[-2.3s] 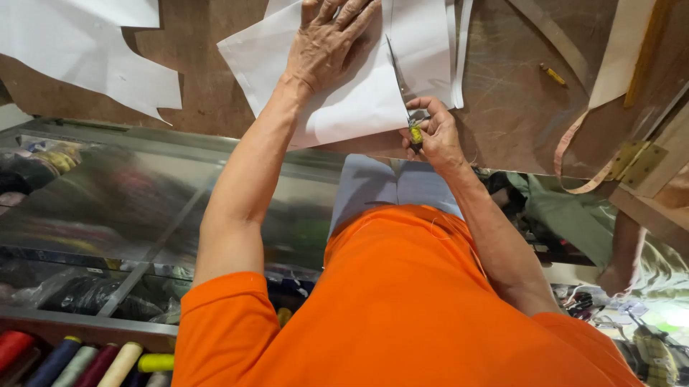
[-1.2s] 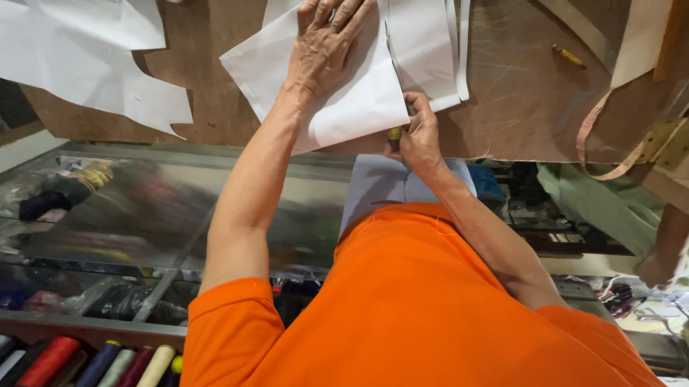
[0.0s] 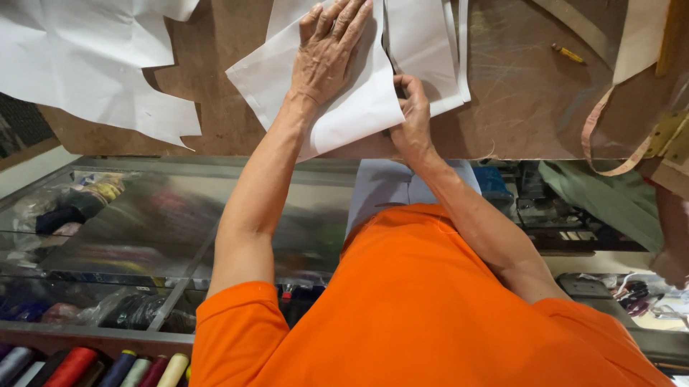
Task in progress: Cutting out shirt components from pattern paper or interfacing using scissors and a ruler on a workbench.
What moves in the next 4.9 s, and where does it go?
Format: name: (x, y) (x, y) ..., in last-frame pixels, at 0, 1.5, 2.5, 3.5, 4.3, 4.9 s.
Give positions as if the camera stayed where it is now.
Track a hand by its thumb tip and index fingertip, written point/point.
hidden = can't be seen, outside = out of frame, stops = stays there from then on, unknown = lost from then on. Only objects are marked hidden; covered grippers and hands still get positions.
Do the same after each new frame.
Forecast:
yellow-handled scissors: (392, 70) (382, 62) (458, 111) (532, 41) (485, 69) (496, 69)
white collar pattern piece: (422, 52) (422, 52) (424, 59) (457, 90) (438, 93) (452, 108)
left hand: (357, 36)/(369, 5) (357, 36)/(371, 5) (415, 72)/(394, 53) (454, 153)/(441, 138) (421, 72)/(409, 92) (442, 145)/(440, 151)
right hand: (379, 96)/(387, 82) (376, 76)/(390, 53) (461, 132)/(463, 121) (498, 81)/(499, 57) (443, 104)/(469, 81) (466, 78)/(492, 64)

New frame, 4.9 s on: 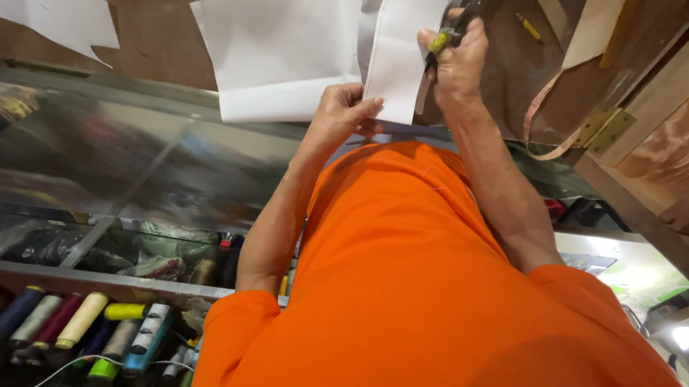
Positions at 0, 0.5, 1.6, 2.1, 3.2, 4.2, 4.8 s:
yellow-handled scissors: (452, 26) (460, 27) (476, 50) (481, 91) (470, 89) (444, 76) (443, 75)
white collar pattern piece: (398, 59) (408, 42) (409, 50) (391, 63) (359, 90) (351, 89) (349, 89)
left hand: (383, 99)/(382, 106) (387, 34)/(375, 56) outside/(422, 4) (412, 7)/(406, 23) (384, 48)/(367, 61) (377, 50)/(345, 59) (378, 49)/(345, 57)
right hand: (421, 30)/(449, 19) (419, 45)/(447, 34) (440, 63)/(461, 41) (486, 124)/(461, 101) (475, 122)/(468, 113) (452, 109)/(433, 88) (453, 106)/(433, 88)

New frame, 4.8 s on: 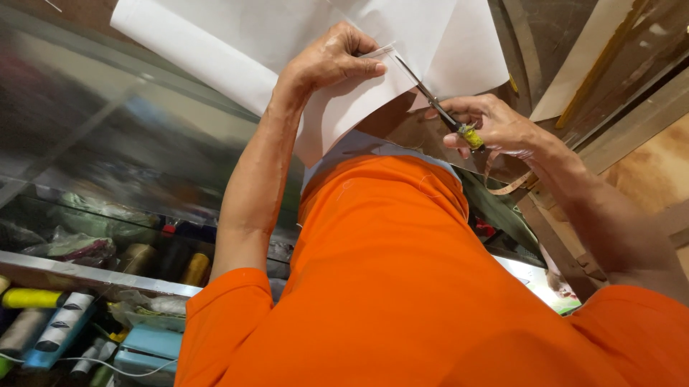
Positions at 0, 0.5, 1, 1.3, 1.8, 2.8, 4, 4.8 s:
yellow-handled scissors: (440, 109) (442, 108) (441, 108) (442, 109) (436, 102) (483, 68) (666, 107) (636, 107)
white collar pattern piece: (350, 102) (350, 101) (350, 102) (349, 103) (351, 104) (372, 105) (453, 78) (438, 35)
left hand: (385, 68)/(352, 68) (385, 67)/(355, 71) (386, 68)/(352, 68) (385, 69)/(359, 74) (386, 70)/(358, 76) (405, 80)/(374, 77) (334, 43)/(337, 17) (281, 10)/(319, 56)
right hand: (445, 141)/(427, 117) (446, 141)/(427, 119) (442, 145)/(426, 120) (445, 145)/(430, 121) (436, 139)/(423, 108) (447, 103)/(471, 65) (568, 104)/(637, 104) (529, 99)/(596, 106)

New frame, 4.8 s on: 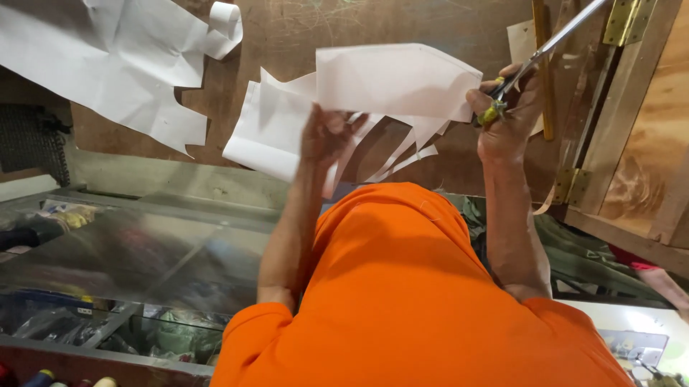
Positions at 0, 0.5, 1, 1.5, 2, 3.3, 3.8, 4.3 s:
yellow-handled scissors: (524, 67) (487, 96) (437, 119) (425, 110) (451, 117) (474, 130) (456, 115) (456, 115)
white collar pattern piece: (398, 82) (389, 66) (378, 71) (382, 67) (363, 68) (357, 62) (361, 67) (357, 73)
left hand: (314, 102)/(339, 116) (368, 71)/(371, 69) (363, 66)/(365, 62) (383, 80)/(384, 77) (378, 84)/(373, 90) (365, 73)/(365, 76) (371, 79)/(371, 83) (368, 77)/(369, 83)
right hand: (468, 93)/(504, 77) (441, 109)/(470, 102) (399, 145)/(423, 130) (391, 145)/(415, 128) (438, 153)/(457, 129) (467, 163)/(470, 161) (433, 125)/(432, 127) (382, 127)/(383, 133)

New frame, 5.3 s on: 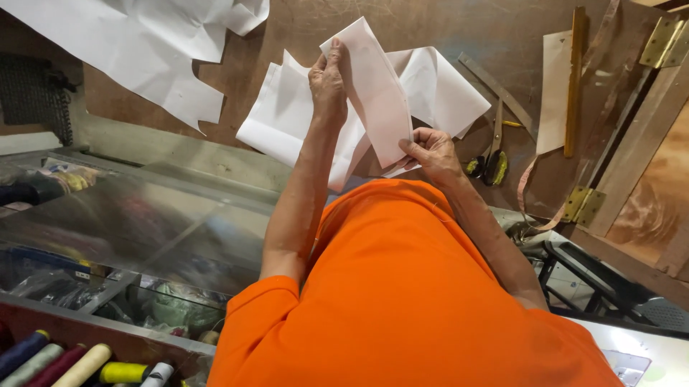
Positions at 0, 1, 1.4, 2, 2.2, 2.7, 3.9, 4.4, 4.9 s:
white collar pattern piece: (376, 92) (531, 83) (549, 99) (511, 101) (498, 98) (418, 101) (431, 62) (425, 54) (416, 64)
large folded white sheet: (295, 116) (295, 116) (324, 108) (323, 107) (319, 102) (311, 111) (351, 141) stops
left hand: (336, 41)/(349, 44) (304, 91)/(292, 76) (312, 143)/(302, 128) (369, 122)/(349, 91) (371, 114)/(347, 81) (332, 108)/(312, 57) (384, 73)/(376, 81) (340, 7)/outside (320, 38)/(322, 30)
right hand: (399, 141)/(401, 146) (530, 115)/(542, 101) (548, 130)/(557, 130) (529, 136)/(531, 126) (510, 139)/(518, 127) (452, 105)/(459, 105) (478, 86)/(481, 68) (542, 93)/(545, 104) (540, 84)/(542, 96)

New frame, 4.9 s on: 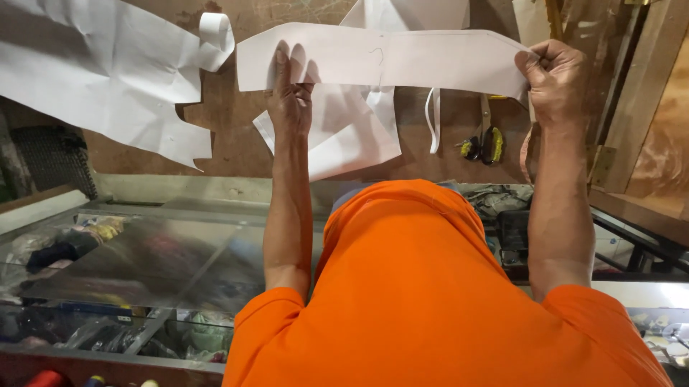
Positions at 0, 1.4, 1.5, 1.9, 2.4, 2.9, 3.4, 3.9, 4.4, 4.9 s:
white collar pattern piece: (382, 58) (381, 104) (381, 105) (381, 104) (378, 108) (373, 109) (359, 109) (349, 109) (341, 105) (342, 111)
left hand: (281, 56)/(284, 46) (280, 121)/(281, 128) (280, 123)/(280, 132) (280, 125)/(284, 134) (281, 128)/(284, 137) (277, 130)/(279, 142) (263, 134)/(263, 143) (251, 135)/(257, 141) (238, 125)/(246, 132) (241, 111)/(241, 116)
right hand: (515, 49)/(521, 61) (496, 73)/(497, 81) (496, 71)/(497, 80) (494, 71)/(497, 77) (489, 73)/(491, 80) (485, 71)/(489, 78) (475, 68)/(479, 77) (468, 70)/(471, 81) (470, 76)/(469, 88) (461, 103)/(464, 111)

